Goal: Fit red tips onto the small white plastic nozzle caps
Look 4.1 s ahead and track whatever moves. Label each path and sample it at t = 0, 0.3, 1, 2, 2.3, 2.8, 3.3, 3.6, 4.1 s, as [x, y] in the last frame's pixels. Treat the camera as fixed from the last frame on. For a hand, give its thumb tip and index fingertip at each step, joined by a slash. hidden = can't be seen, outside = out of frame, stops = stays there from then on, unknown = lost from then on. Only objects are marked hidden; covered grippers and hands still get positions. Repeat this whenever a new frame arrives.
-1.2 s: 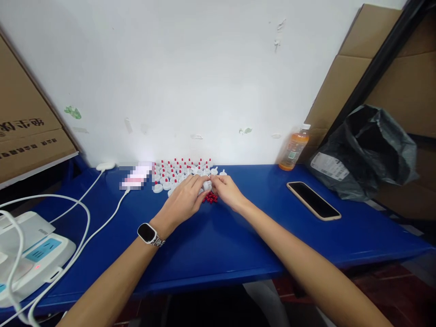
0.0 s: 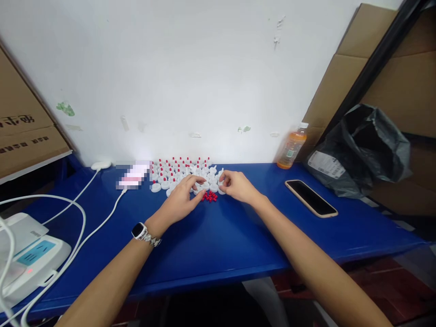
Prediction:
white plastic nozzle cap: [221, 184] [216, 169] [208, 164] [208, 164] [208, 164] [208, 164] [208, 164] hidden hidden
white plastic nozzle cap: hidden hidden [202, 183] [182, 173] [194, 184] [220, 179] [221, 183] [209, 162] [207, 163]
left hand: [205, 190]/[207, 182] [199, 187]/[202, 184] [206, 187]/[206, 177] [192, 178]/[193, 168] [200, 188]/[200, 179] [207, 210]/[197, 209] [204, 197]/[202, 197] [203, 192]/[200, 194] [203, 185]/[198, 170]
right hand: [224, 189]/[222, 185] [215, 168]/[215, 168] [206, 175]/[211, 180] [217, 165]/[224, 178] [209, 181]/[208, 185] [222, 188]/[223, 187] [221, 180]/[224, 179] [207, 162]/[209, 159] [208, 168]/[208, 171]

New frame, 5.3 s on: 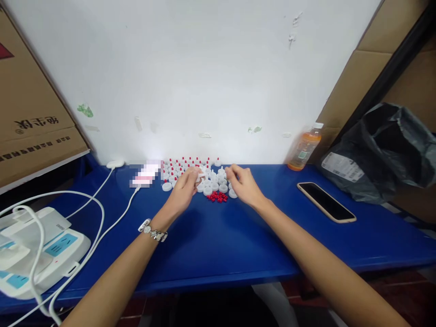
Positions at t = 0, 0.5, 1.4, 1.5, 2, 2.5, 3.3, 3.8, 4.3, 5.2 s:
white plastic nozzle cap: [200, 175] [215, 185] [225, 162] [220, 160] hidden hidden hidden hidden hidden hidden
white plastic nozzle cap: hidden hidden hidden hidden [211, 168] [206, 175] [234, 186] [225, 171] [209, 165] hidden
left hand: [199, 169]/[205, 178] [222, 191]/[217, 182] [220, 191]/[217, 193] [219, 191]/[217, 193] [218, 188]/[212, 169] [211, 183]/[210, 169] [222, 192]/[217, 177] [209, 185]/[210, 179] [204, 183]/[204, 178] [210, 182]/[209, 171]
right hand: [226, 171]/[228, 181] [218, 181]/[220, 183] [224, 162]/[223, 159] [220, 160]/[221, 157] [216, 162]/[218, 166] [235, 161]/[237, 175] [234, 194]/[234, 193] [223, 167]/[224, 169] [211, 162]/[211, 162] [229, 168]/[237, 180]

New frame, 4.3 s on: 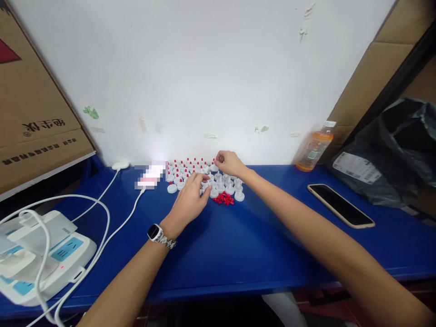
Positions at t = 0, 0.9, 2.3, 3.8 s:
white plastic nozzle cap: hidden [210, 180] [212, 163] [216, 163]
left hand: [211, 186]/[210, 180] [217, 185]/[216, 173] [209, 191]/[215, 192] [220, 188]/[220, 180]
right hand: [217, 163]/[216, 163] [236, 170]/[245, 182] [213, 163]/[212, 161] [230, 178]/[226, 180]

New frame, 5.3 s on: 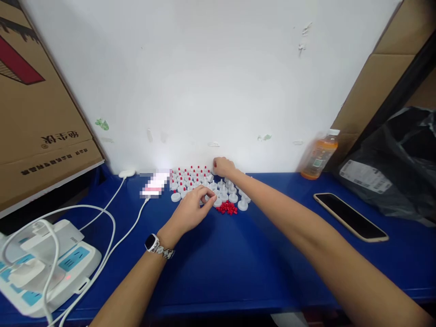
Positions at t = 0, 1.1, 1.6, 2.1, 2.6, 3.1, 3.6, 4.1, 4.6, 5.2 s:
white plastic nozzle cap: hidden [215, 191] [229, 204] [242, 196] [209, 177] hidden hidden hidden hidden hidden
white plastic nozzle cap: hidden hidden hidden hidden hidden [212, 183] [221, 197] [223, 192] stops
left hand: [215, 197]/[215, 199] [219, 196]/[219, 184] [233, 213]/[230, 194] [222, 207]/[221, 204] [211, 204]/[211, 205] [216, 193]/[210, 180] [224, 202]/[229, 189] [222, 199]/[229, 185] [218, 184]/[221, 203] [225, 192]/[225, 196]
right hand: [216, 168]/[215, 167] [232, 193]/[240, 198] [234, 202]/[234, 204] [244, 203]/[239, 194] [210, 178]/[212, 175] [212, 180]/[215, 180] [223, 186]/[231, 197] [226, 183]/[231, 198] stops

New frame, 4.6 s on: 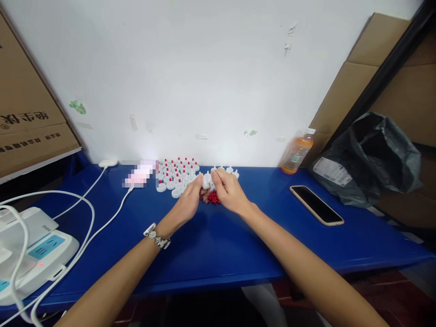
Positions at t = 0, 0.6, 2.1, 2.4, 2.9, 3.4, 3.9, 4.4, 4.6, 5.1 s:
white plastic nozzle cap: [207, 182] [207, 181] [226, 189] [225, 182] [195, 165] hidden hidden hidden hidden hidden
white plastic nozzle cap: hidden hidden hidden hidden hidden [203, 182] [208, 183] [201, 181] [203, 182] [198, 189]
left hand: [203, 173]/[205, 192] [209, 181]/[209, 185] [212, 189]/[209, 189] [195, 179]/[193, 183] [192, 182]/[193, 187] [206, 188]/[204, 177] [209, 189]/[212, 180] [200, 174]/[204, 192] [210, 184]/[208, 177] [204, 182]/[199, 197]
right hand: [212, 174]/[217, 186] [211, 173]/[216, 188] [228, 194]/[224, 191] [221, 182]/[223, 180] [197, 163]/[198, 163] [206, 175]/[209, 180] [212, 173]/[217, 186] [205, 175]/[207, 190] [208, 172]/[212, 189] [204, 182]/[210, 193]

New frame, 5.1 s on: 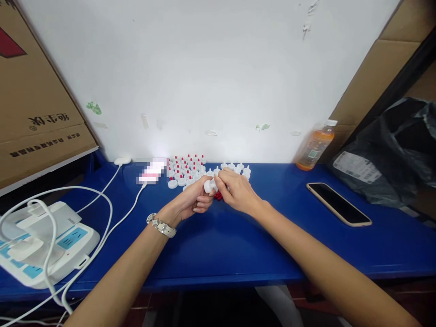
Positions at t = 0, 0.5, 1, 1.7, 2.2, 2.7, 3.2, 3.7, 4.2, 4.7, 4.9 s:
white plastic nozzle cap: [210, 186] [218, 177] [214, 180] [210, 176] [217, 181] [212, 165] [201, 165] hidden hidden hidden hidden
left hand: [216, 178]/[211, 194] [217, 173]/[215, 187] [214, 170]/[216, 189] [212, 169]/[210, 175] [222, 188]/[214, 179] [201, 184]/[202, 186] [200, 183]/[200, 185] [215, 184]/[213, 175] [211, 181]/[214, 169] [217, 190]/[215, 179] [216, 188]/[212, 175]
right hand: [216, 179]/[222, 190] [220, 170]/[225, 183] [216, 174]/[218, 192] [226, 174]/[232, 183] [218, 177]/[220, 178] [213, 164]/[211, 164] [202, 161]/[202, 162] [214, 175]/[215, 178] [232, 163]/[237, 178] [226, 177]/[223, 171] [216, 176]/[215, 177]

